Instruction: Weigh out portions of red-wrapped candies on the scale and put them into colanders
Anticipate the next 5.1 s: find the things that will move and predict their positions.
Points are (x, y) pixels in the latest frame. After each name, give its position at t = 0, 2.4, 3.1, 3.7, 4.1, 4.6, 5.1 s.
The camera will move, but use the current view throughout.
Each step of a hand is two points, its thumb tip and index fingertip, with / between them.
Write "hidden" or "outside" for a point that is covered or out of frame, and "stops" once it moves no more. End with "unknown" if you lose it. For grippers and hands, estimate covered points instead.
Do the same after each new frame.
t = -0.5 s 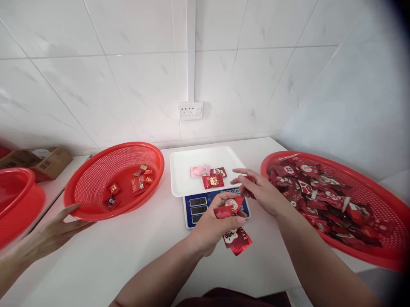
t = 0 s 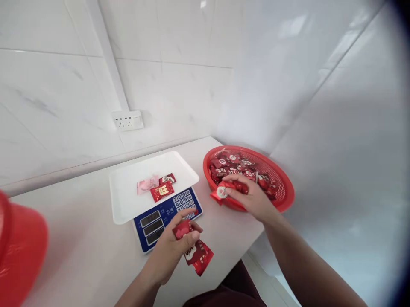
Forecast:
bunch of dark red candy packets: (194, 247) (174, 237) (180, 246) (202, 250) (185, 260) (156, 210) (146, 203)
red candy with white print: hidden (236, 163) (157, 174) stops
left hand: (199, 230)/(194, 211) (185, 218)/(186, 217) (194, 244)/(189, 230) (204, 270)/(192, 217) (189, 261)/(187, 269) (154, 215)/(157, 213) (132, 213)/(147, 201)
right hand: (226, 187)/(222, 180) (238, 163)/(230, 160) (166, 179)/(166, 163) (199, 252)/(196, 254) (193, 246)/(194, 254) (193, 236)/(188, 238) (193, 239)/(188, 240)

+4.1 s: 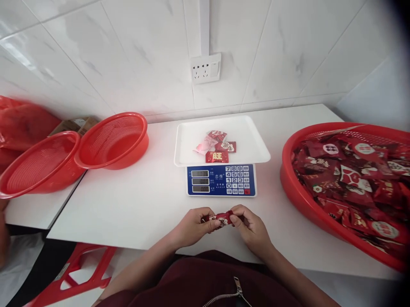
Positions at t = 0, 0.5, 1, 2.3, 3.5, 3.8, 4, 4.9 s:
bunch of dark red candy packets: (220, 219) (206, 167) (199, 157) (196, 151) stops
left hand: (222, 222)/(219, 226) (204, 170)/(207, 169) (187, 161)/(200, 156) (217, 217)/(225, 220) (221, 217)/(223, 217) stops
right hand: (231, 214)/(230, 221) (234, 207)/(229, 205) (234, 209)/(228, 207) (324, 203)/(318, 200) (334, 209)/(330, 199) (328, 205)/(326, 200) (328, 202)/(327, 197) (355, 200)/(348, 193)

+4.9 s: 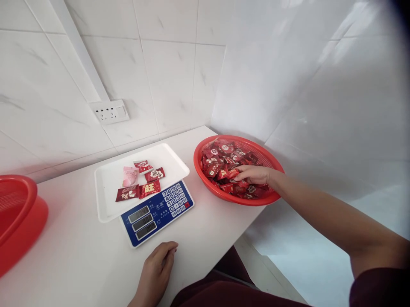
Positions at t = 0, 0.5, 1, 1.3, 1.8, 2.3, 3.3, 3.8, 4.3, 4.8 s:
bunch of small red candies: hidden hidden (229, 177) (231, 158) (154, 176) (160, 248) (170, 252) (175, 215) (177, 252) (169, 244)
slim red candy with white label: hidden hidden hidden hidden hidden hidden (161, 250) (156, 206) (133, 197) (133, 197)
left hand: (173, 250)/(178, 247) (173, 250)/(178, 247) (172, 251)/(178, 248) (170, 254)/(179, 249) (168, 255)/(177, 247) (156, 256)/(169, 232) (167, 250)/(166, 249) (166, 255)/(170, 251) (174, 261)/(171, 250) (171, 251)/(165, 236)
right hand: (234, 180)/(231, 177) (236, 170)/(230, 168) (226, 180)/(225, 179) (226, 162)/(229, 160) (149, 175)/(149, 172) (160, 245)/(149, 244) (169, 244)/(172, 235) (158, 210)/(163, 214) (173, 244)/(177, 246) (166, 248)/(164, 238)

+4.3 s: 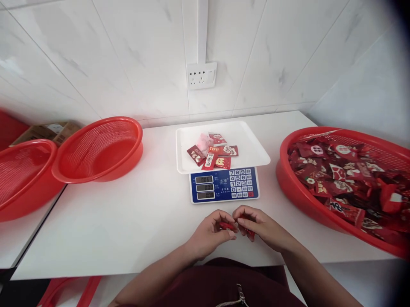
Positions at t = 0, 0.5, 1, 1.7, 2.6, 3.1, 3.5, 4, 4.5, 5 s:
pink wrapped candy: (204, 142) (204, 142) (204, 142) (204, 142) (202, 141) (151, 150) (143, 149) stops
dark red candy with white emblem: (229, 150) (229, 150) (229, 150) (229, 150) (229, 150) (229, 150) (229, 150) (230, 147) (215, 127) hidden
bunch of small red candies: (238, 229) (229, 217) (230, 222) (227, 221) stops
small orange-red candy: (217, 149) (217, 149) (217, 149) (217, 149) (217, 149) (217, 149) (213, 148) (209, 147) (206, 146) (197, 150)
slim red candy with white label: (209, 161) (209, 161) (209, 161) (209, 161) (212, 149) (125, 182) stops
left hand: (237, 234)/(233, 223) (232, 224)/(226, 208) (153, 169)/(145, 157) (187, 171)/(181, 153) (198, 152)/(200, 145) (159, 152)/(155, 139) (237, 171)/(235, 142) (236, 151)/(229, 147) (218, 130)/(210, 133) (177, 140)/(169, 136)
right hand: (235, 219)/(236, 223) (227, 219)/(221, 209) (226, 217)/(221, 213) (225, 219)/(219, 213) (227, 222)/(219, 214) (224, 225)/(218, 216) (227, 223)/(219, 214) (225, 225)/(219, 216) stops

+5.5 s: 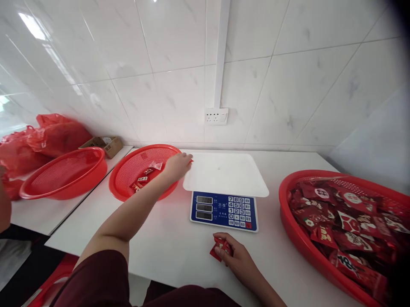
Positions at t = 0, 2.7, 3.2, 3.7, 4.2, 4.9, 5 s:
bunch of small red candies: (221, 248) (225, 175) stops
bunch of orange and red candies: hidden hidden (379, 247) (382, 234) (218, 249) (222, 252) (221, 248)
left hand: (191, 163)/(191, 160) (209, 227)/(213, 228) (210, 228)/(213, 228) (223, 237)/(230, 225) (218, 227)/(237, 247) (220, 235)/(236, 247) (220, 234)/(233, 242)

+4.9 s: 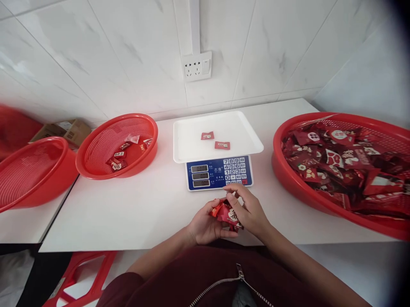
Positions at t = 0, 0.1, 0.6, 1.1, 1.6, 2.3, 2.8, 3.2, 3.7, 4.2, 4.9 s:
bunch of orange and red candies: (224, 213) (223, 210) (211, 206) (205, 206) (227, 208) (212, 211) (220, 217) (223, 216) (222, 216) (223, 216) (223, 220)
dark red candy with white emblem: (233, 216) (235, 212) (231, 210) (199, 138) stops
maroon candy packet: hidden hidden hidden (217, 206) (242, 216) (206, 149) stops
left hand: (220, 199)/(236, 205) (219, 198)/(233, 201) (212, 195)/(215, 190) (207, 197)/(209, 191) (235, 199)/(231, 191) (220, 202)/(219, 197) (230, 206)/(230, 209) (233, 207)/(231, 207) (233, 206)/(231, 207) (234, 206)/(232, 207) (230, 209)/(232, 211)
right hand: (229, 194)/(223, 190) (232, 189)/(226, 188) (227, 198)/(222, 191) (226, 171)/(222, 159) (245, 207)/(237, 200) (227, 163)/(222, 150) (316, 177)/(303, 167) (367, 198)/(367, 167) (377, 160)/(366, 154) unknown

